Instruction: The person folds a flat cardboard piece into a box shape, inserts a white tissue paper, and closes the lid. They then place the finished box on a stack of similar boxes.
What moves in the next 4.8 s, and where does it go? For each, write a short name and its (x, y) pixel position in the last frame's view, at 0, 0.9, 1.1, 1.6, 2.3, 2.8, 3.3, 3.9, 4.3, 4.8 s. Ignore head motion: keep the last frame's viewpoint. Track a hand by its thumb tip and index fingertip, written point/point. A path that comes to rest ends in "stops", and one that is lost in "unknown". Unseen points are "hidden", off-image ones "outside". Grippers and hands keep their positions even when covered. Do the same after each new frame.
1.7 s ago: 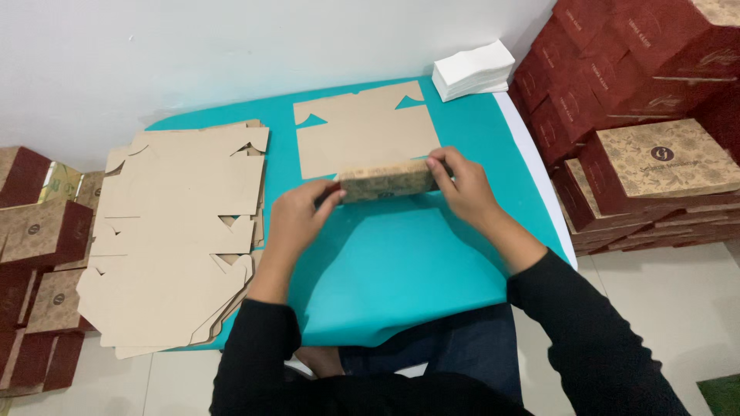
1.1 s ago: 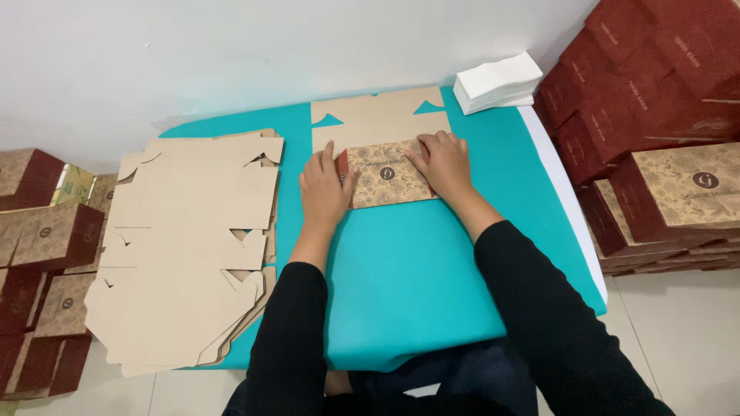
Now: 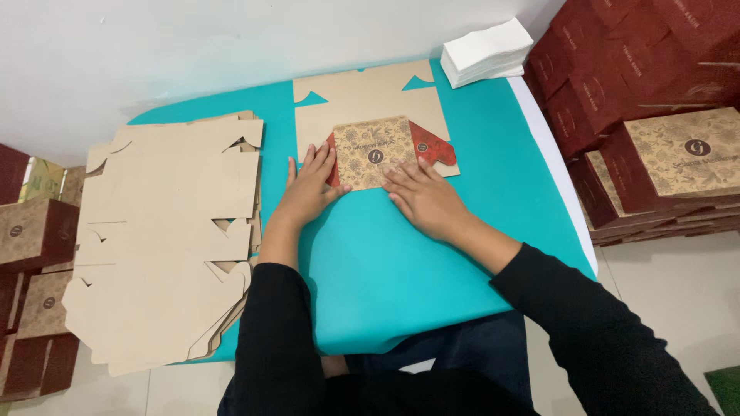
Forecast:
printed cardboard box blank: (373, 141) (373, 143) (370, 141) (386, 143) (380, 154) (376, 155) (380, 154) (378, 153) (379, 152) (398, 150)
left hand: (350, 188)/(334, 152) (329, 164)/(316, 153) (318, 158)/(302, 147) (342, 186)/(332, 162) (337, 175)/(300, 151) (356, 198)/(358, 190) (370, 221)/(371, 202) (363, 218)/(350, 210) (343, 204)/(301, 171) (354, 205)/(331, 155)
right hand: (389, 197)/(383, 184) (431, 169)/(438, 153) (435, 178)/(439, 163) (440, 163)/(441, 142) (427, 164)/(454, 129) (422, 168)/(448, 129) (388, 210)/(375, 199) (435, 199)/(425, 190) (448, 177)/(449, 165) (479, 145)/(474, 142)

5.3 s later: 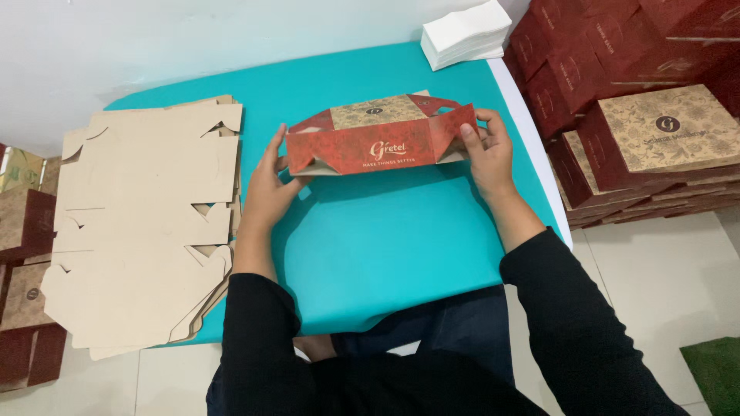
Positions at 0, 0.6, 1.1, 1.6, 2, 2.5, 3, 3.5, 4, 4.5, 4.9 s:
printed cardboard box blank: (379, 136) (378, 138) (365, 143) (370, 143) (369, 141) (366, 140) (368, 139) (361, 147) (367, 145) (343, 171) (346, 171)
left hand: (317, 173)/(286, 126) (312, 163)/(306, 161) (313, 182)/(275, 144) (344, 207)/(338, 173) (346, 213)/(338, 173) (346, 212)/(337, 171) (341, 193)/(333, 165) (299, 132)/(281, 125) (280, 84)/(275, 74) (227, 177)/(225, 149) (260, 205)/(217, 197)
right hand: (467, 126)/(469, 115) (441, 130)/(446, 125) (418, 146)/(441, 114) (373, 215)/(359, 206) (369, 227)/(359, 213) (426, 212)/(417, 202) (424, 117)/(436, 102) (427, 105)/(422, 96) (450, 95)/(430, 102) (390, 171)/(378, 150) (381, 191)/(385, 155)

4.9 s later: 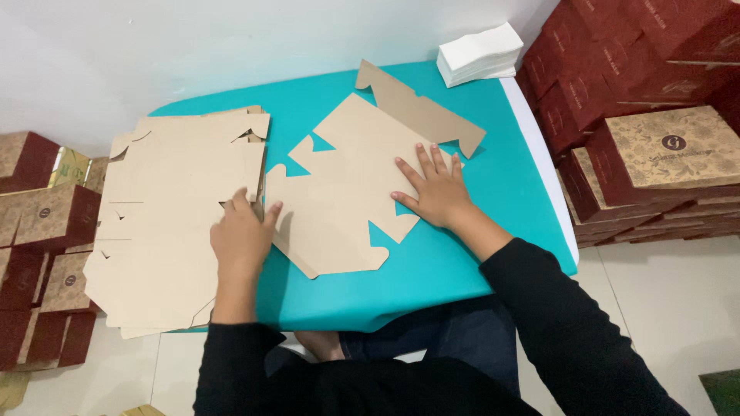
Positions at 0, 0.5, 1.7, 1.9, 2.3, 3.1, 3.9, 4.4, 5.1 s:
printed cardboard box blank: (361, 176) (375, 170) (387, 164) (390, 163) (391, 163) (393, 161) stops
left hand: (280, 203)/(242, 194) (274, 206)/(263, 167) (287, 217)/(285, 169) (302, 216)/(292, 182) (301, 216)/(301, 192) (303, 197)/(297, 173) (305, 200)/(301, 173) (304, 200)/(300, 174) (339, 198)/(336, 185)
right hand: (393, 195)/(398, 162) (405, 201)/(416, 170) (376, 183)/(377, 154) (377, 181)/(379, 154) (345, 219)/(339, 199) (335, 187)/(333, 177) (333, 202)/(331, 202) (375, 197)/(372, 197) (388, 235)/(382, 193)

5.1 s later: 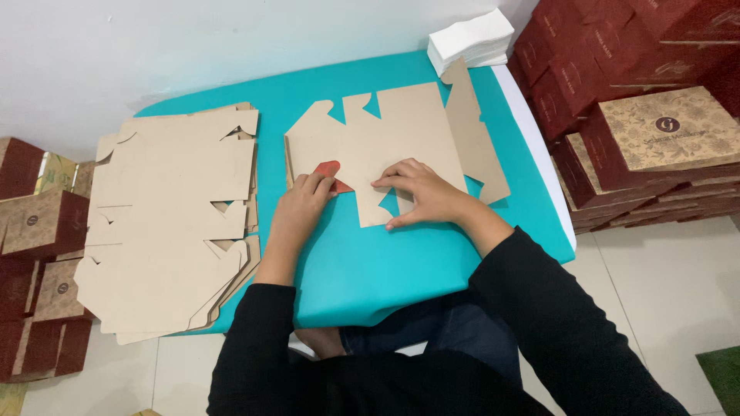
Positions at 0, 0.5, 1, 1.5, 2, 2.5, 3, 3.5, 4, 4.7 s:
left hand: (334, 194)/(330, 181) (340, 197)/(343, 191) (358, 210)/(357, 190) (366, 210)/(359, 188) (370, 209)/(359, 188) (386, 196)/(372, 179) (418, 232)/(400, 180) (410, 208)/(408, 202) (400, 222)/(386, 187) (391, 185)/(374, 184)
right hand: (385, 230)/(378, 187) (380, 188)/(379, 184) (377, 162)/(384, 161) (378, 193)/(372, 189) (395, 185)/(397, 185) (464, 161)/(455, 146) (470, 173)/(457, 163) (467, 188)/(455, 173) (453, 182)/(454, 181) (448, 174)/(460, 173)

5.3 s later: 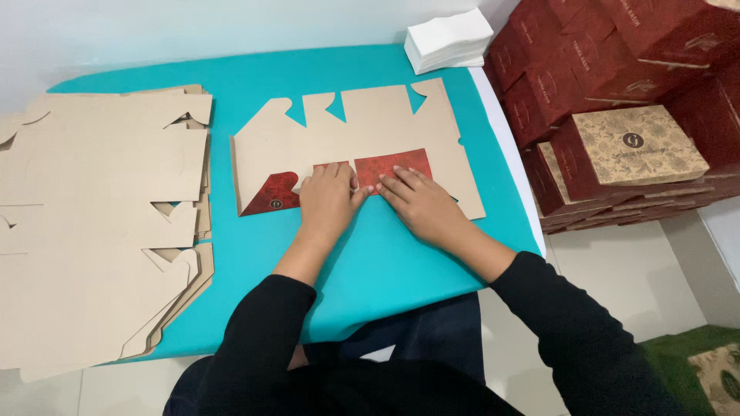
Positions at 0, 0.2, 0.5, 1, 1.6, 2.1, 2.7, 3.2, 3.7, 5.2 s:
printed cardboard box blank: (353, 148) (353, 148) (353, 146) (354, 146) (358, 152) (353, 147) (350, 146) (349, 147) (352, 149) (401, 217)
left hand: (368, 192)/(350, 188) (368, 192)/(350, 188) (366, 193)/(349, 187) (367, 192)/(348, 187) (407, 201)/(413, 180) (444, 225)/(433, 182) (448, 226)/(434, 186) (448, 224)/(434, 187) (450, 229)/(435, 181) (293, 270)/(315, 238)
right hand: (393, 204)/(379, 189) (391, 208)/(377, 191) (399, 203)/(386, 191) (439, 197)/(425, 186) (483, 188)/(472, 170) (466, 180)/(474, 179) (456, 179)/(453, 172) (469, 179)/(469, 181) (481, 186)/(470, 182) (395, 270)/(377, 235)

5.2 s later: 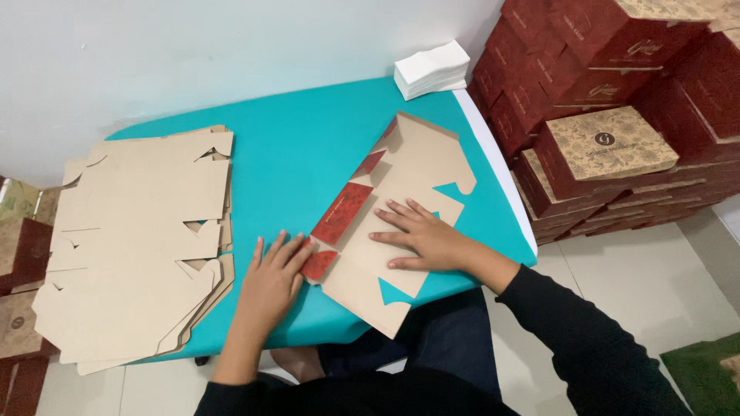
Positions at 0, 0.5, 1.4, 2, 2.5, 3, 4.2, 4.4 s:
printed cardboard box blank: (391, 220) (391, 178) (386, 173) (389, 172) (389, 172) (392, 174) (389, 170) (387, 168)
left hand: (298, 272)/(316, 242) (284, 231)/(292, 205) (308, 213)/(292, 197) (306, 219)/(304, 205) (307, 218)/(303, 205) (326, 207)/(322, 200) (333, 202)/(321, 204) (333, 198)/(321, 202)
right hand: (388, 267)/(371, 237) (352, 204)/(360, 178) (333, 209)/(334, 201) (320, 220)/(316, 215) (362, 209)/(341, 205) (409, 195)/(387, 182) (388, 171)/(391, 177) (383, 165)/(388, 167)

